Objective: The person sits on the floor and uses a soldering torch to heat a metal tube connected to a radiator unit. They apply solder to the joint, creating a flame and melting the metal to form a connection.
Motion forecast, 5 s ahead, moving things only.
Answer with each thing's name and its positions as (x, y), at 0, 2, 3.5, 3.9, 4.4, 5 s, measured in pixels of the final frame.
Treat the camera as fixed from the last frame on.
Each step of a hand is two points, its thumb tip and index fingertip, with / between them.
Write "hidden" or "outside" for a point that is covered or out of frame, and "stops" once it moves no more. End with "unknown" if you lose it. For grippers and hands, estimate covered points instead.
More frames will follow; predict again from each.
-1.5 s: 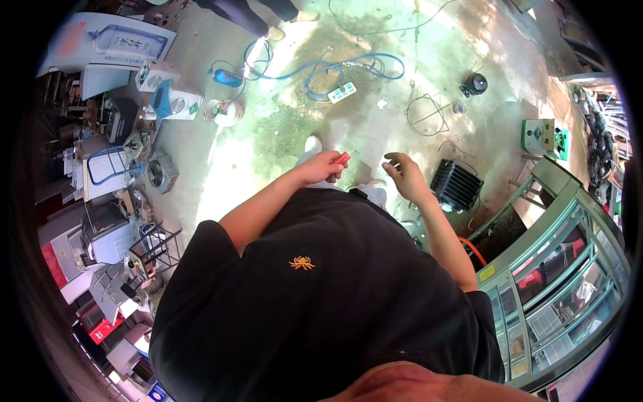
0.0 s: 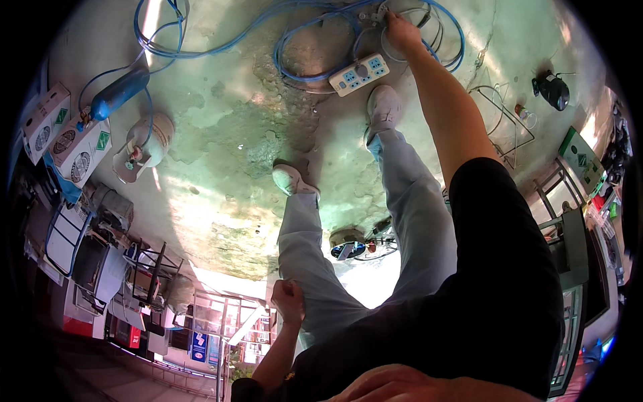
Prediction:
gas brazing torch with blue hoses: (378, 18) hidden (342, 294) (357, 281) (390, 308) (398, 297)
red lighter: hidden (224, 304) hidden (515, 270) hidden hidden
left hand: (293, 281)/(290, 289) (239, 303)/(227, 304) (466, 320)/(471, 315) (507, 278)/(515, 265) (521, 278)/(527, 275) (504, 333)/(504, 335)
right hand: (389, 25)/(388, 17) outside (342, 314)/(329, 301) (368, 325)/(345, 316) (402, 348)/(389, 346) (405, 347)/(395, 341)

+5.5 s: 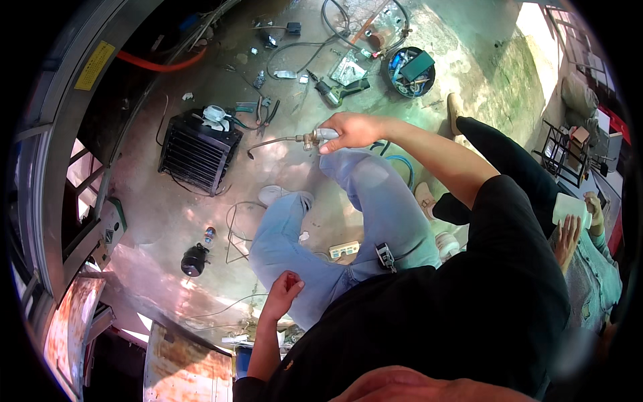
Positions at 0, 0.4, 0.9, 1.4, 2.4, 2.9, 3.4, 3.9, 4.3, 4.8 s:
gas brazing torch with blue hoses: (311, 138) (271, 109) (254, 107) (259, 102) (249, 121) (247, 117) (247, 118) (254, 118) (253, 127) (266, 89)
red lighter: (299, 284) (246, 157) (228, 142) (222, 121) (228, 122) (228, 118) (228, 119) (232, 119) (230, 131) (216, 125)
left hand: (298, 280)/(298, 282) (241, 155)/(245, 154) (227, 151)/(226, 141) (226, 120)/(225, 115) (232, 118)/(237, 118) (231, 116)/(236, 115) (232, 117)/(236, 116) (239, 117)/(243, 115) (241, 126)/(245, 124) (226, 118)/(229, 113)
right hand: (323, 156)/(325, 146) (280, 119)/(281, 116) (263, 114)/(264, 110) (255, 95)/(256, 114) (401, 72)/(398, 66) (397, 71)/(398, 71) (400, 71)/(402, 69) (337, 74)/(335, 70) (281, 115)/(273, 113) (269, 100)/(266, 93)

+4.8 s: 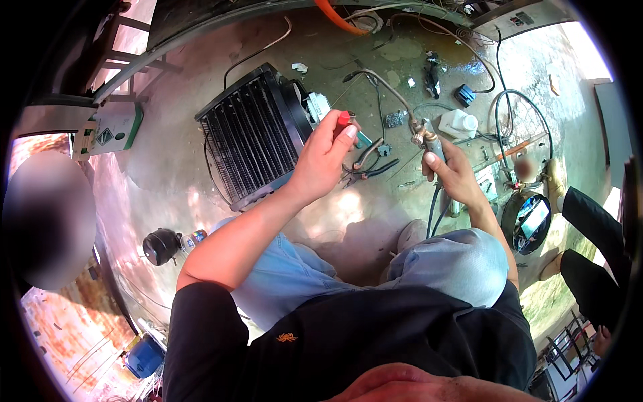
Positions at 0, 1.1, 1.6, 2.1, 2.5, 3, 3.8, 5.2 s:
gas brazing torch with blue hoses: (426, 138) (407, 138) (426, 132) (478, 164) (475, 142) (425, 43) (186, 26) (242, 21)
red lighter: (345, 121) (311, 105) (343, 177) (358, 215) stops
left hand: (355, 126)/(359, 126) (297, 83)/(324, 103) (379, 160)/(372, 169) (410, 173)/(406, 167) (406, 191)/(400, 186) (384, 244)/(385, 222) (366, 253)/(373, 240) (369, 243)/(368, 223)
right hand: (423, 156)/(416, 143) (429, 121)/(391, 152) (452, 118)/(411, 137) (493, 155)/(465, 168) (491, 136)/(457, 147) (418, 58)/(433, 69) (189, 30)/(206, 19) (242, 27)/(249, 47)

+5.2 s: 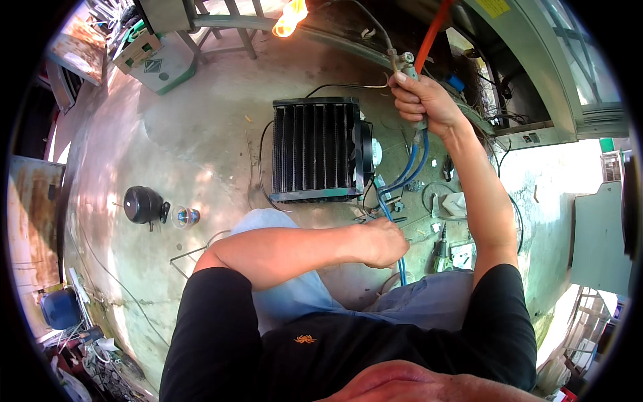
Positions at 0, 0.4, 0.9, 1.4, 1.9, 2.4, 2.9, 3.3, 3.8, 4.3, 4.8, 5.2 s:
gas brazing torch with blue hoses: (404, 68) (492, 151) (500, 257) (499, 274) (482, 232) (479, 228) (476, 226) (481, 225) (483, 225) (478, 226) (473, 223) (470, 223)
thin brazing rod: hidden hidden hidden hidden (405, 210) (424, 152) (424, 134) (423, 135) (431, 158) (411, 123) (420, 130) (423, 132)
left hand: (387, 266)/(389, 251) (384, 259)/(386, 244) (397, 216)/(393, 212) (412, 221)/(408, 215) (420, 203)/(418, 200) (424, 149)/(426, 152) (414, 124)/(417, 125) (419, 128)/(423, 131) (436, 166)/(433, 181) (396, 110)/(401, 114) (410, 120)/(413, 121) (414, 123)/(416, 123)
right hand: (402, 71)/(395, 85) (503, 145)/(470, 154) (510, 254)/(489, 259) (509, 274)/(488, 275) (477, 236)/(469, 238) (475, 226)/(465, 226) (476, 224)/(464, 220) (475, 225)/(468, 221) (476, 227)/(470, 221) (470, 227)/(466, 222) (464, 226)/(464, 222) (460, 225)/(461, 221)

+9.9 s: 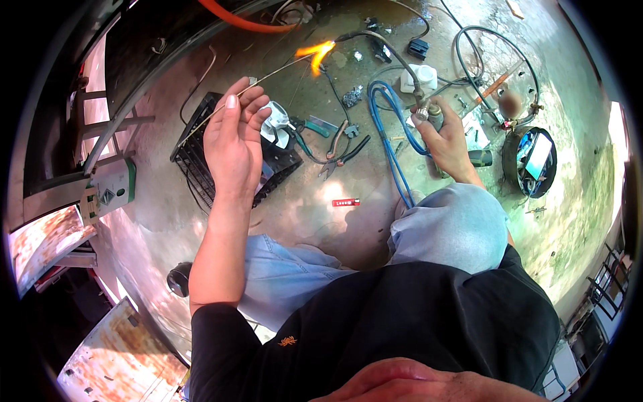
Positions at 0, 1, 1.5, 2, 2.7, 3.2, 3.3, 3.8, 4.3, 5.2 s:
gas brazing torch with blue hoses: (426, 110) (518, 144) (513, 133) (491, 96) (249, 17) (245, 10) (242, 15) (242, 12) (255, 23) (252, 29)
thin brazing rod: hidden (412, 71) (412, 73) (289, 74) (250, 173) (244, 152) (247, 155) (238, 141) (251, 124) (249, 119)
right hand: (415, 118)/(416, 110) (511, 141)/(504, 140) (504, 131)/(499, 133) (483, 97)/(474, 96) (249, 35)/(267, 14) (218, 13)/(270, 0) (223, 17)/(277, 1) (222, 15)/(274, 2) (238, 26)/(291, 5) (248, 38)/(273, 17)

